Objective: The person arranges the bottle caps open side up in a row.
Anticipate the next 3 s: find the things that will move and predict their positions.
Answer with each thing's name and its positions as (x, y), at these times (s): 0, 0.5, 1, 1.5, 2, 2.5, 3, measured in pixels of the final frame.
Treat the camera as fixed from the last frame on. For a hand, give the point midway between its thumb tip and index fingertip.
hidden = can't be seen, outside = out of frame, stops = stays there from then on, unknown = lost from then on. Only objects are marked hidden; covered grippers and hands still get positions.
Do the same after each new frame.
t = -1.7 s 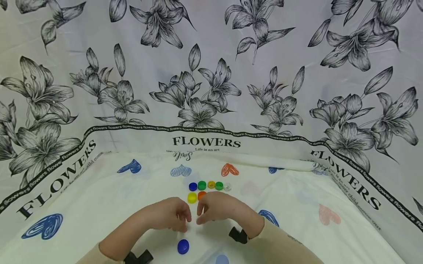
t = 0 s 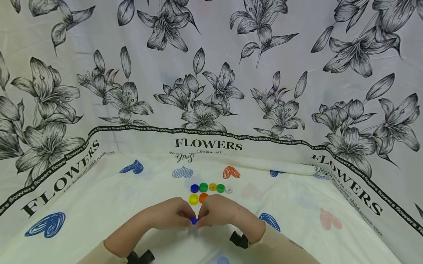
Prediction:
dark blue bottle cap: (194, 221) (198, 207) (202, 208) (214, 198) stops
left hand: (189, 226) (192, 210) (194, 208) (193, 209) (194, 211) (208, 226) outside
right hand: (193, 228) (195, 206) (200, 207) (212, 199) (211, 198) (224, 230) outside

